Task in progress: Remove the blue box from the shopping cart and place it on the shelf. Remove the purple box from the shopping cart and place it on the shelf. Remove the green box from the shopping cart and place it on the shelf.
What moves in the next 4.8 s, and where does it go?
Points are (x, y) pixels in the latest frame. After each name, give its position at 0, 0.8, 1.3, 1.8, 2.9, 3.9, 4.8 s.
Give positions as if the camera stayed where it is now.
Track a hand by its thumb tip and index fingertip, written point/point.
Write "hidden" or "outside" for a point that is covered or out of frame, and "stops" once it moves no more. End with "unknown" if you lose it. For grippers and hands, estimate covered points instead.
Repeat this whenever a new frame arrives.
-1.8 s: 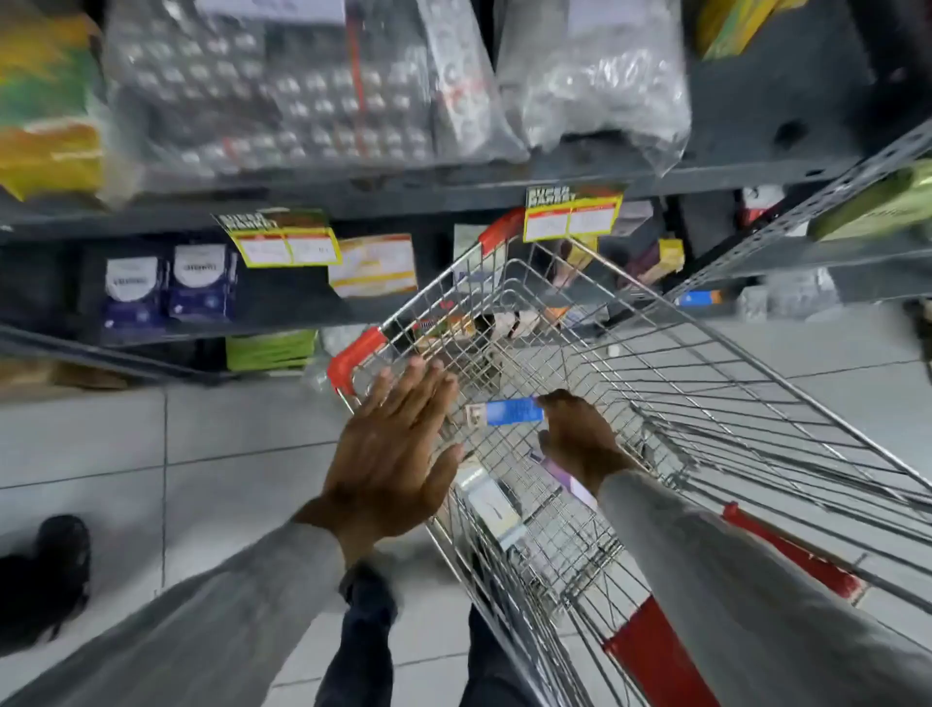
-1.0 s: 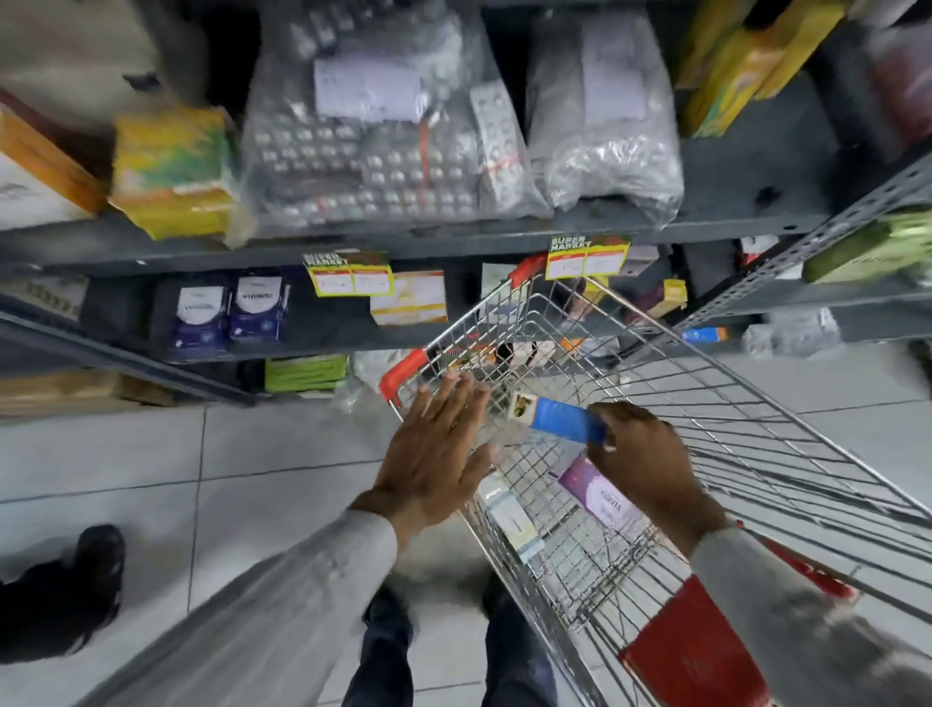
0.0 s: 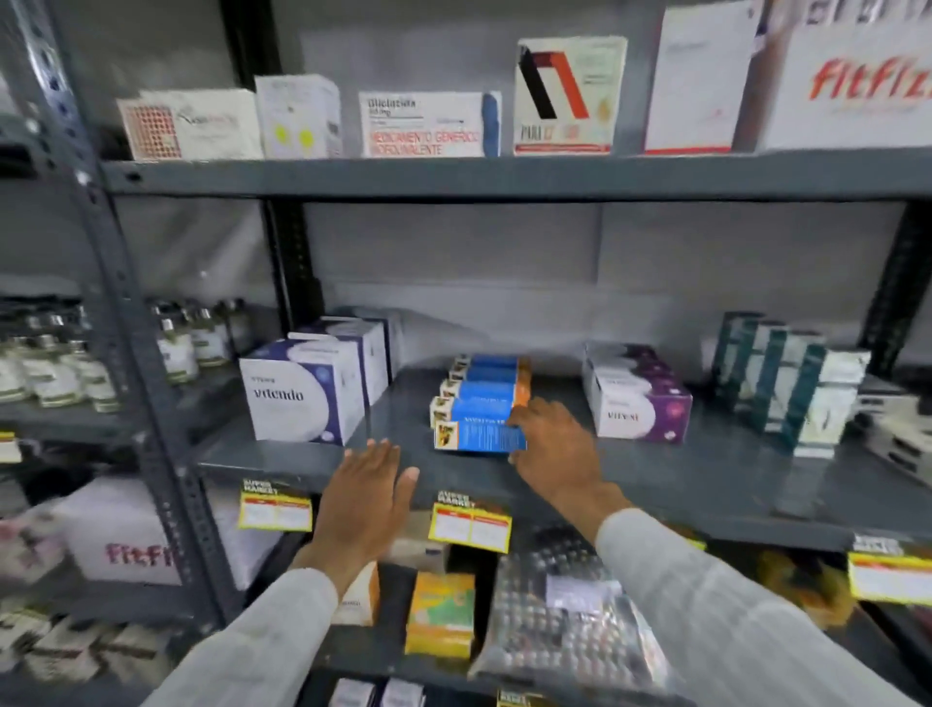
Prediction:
blue and orange Vivalyn box: (481, 436) (461, 438) stops
purple and white Virest box: outside outside outside outside outside (650, 440) hidden
left hand: (411, 466)/(394, 444) (410, 465)/(398, 441) (576, 679)/(574, 631) outside outside (591, 494)/(580, 458) outside
right hand: (519, 457)/(511, 423) (493, 454)/(487, 425) (680, 682)/(666, 662) outside outside (674, 449)/(671, 402) outside

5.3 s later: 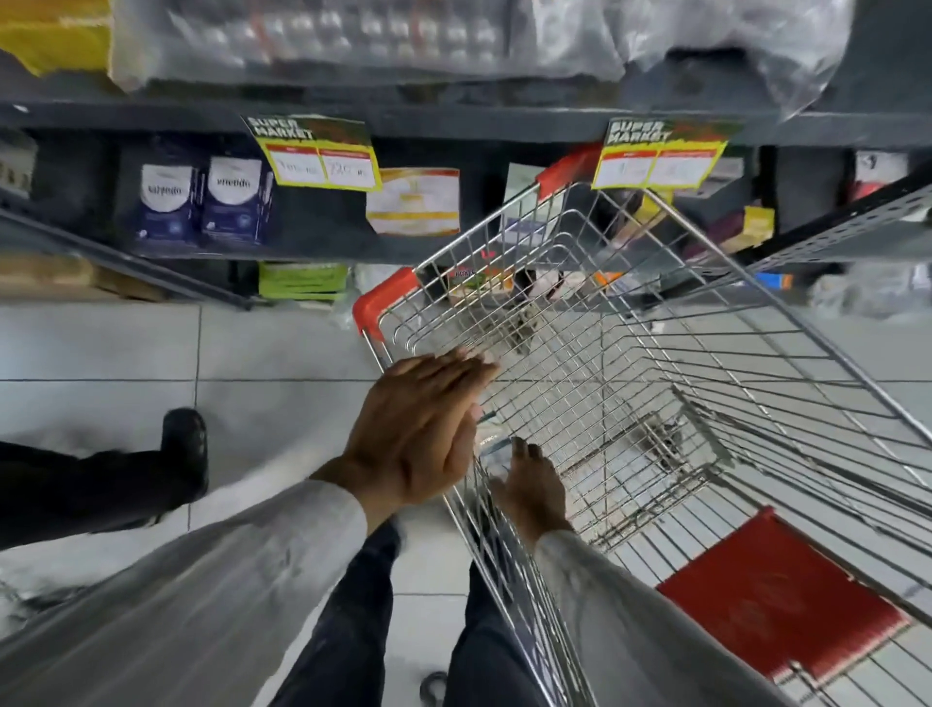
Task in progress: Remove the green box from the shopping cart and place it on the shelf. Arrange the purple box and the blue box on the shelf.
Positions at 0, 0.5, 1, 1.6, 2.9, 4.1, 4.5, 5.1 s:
teal green and white box: (495, 449) (526, 435) hidden hidden hidden hidden hidden hidden
right hand: (495, 479)/(510, 450) (522, 465)/(547, 434) (658, 387)/outside unknown

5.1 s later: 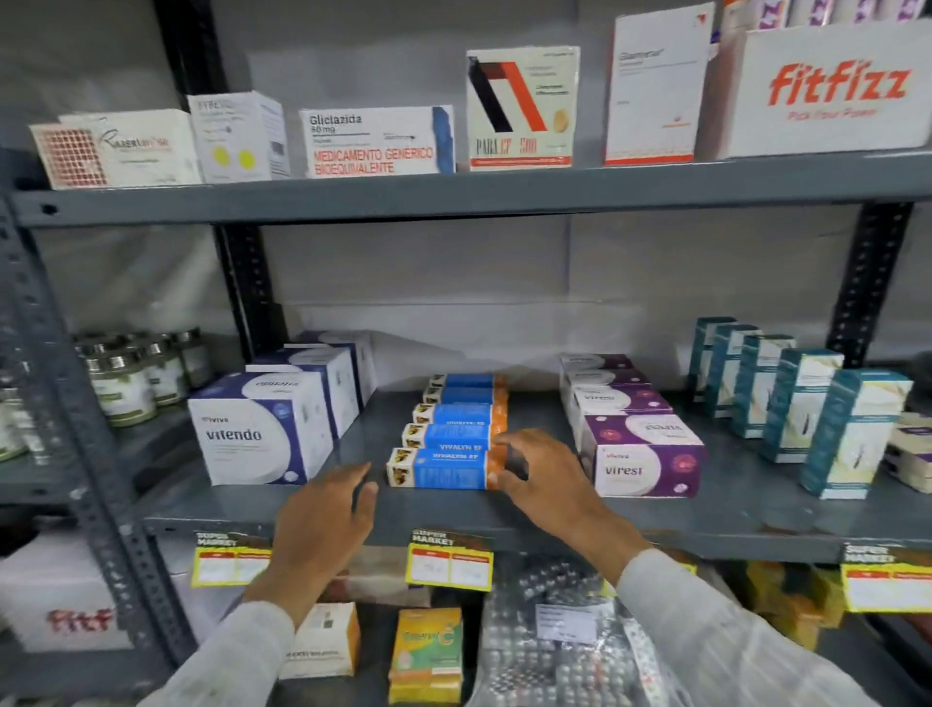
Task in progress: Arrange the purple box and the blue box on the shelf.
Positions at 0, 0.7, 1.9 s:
right hand: (492, 473)/(493, 440) (474, 479)/(492, 477) (479, 480)/(487, 462)

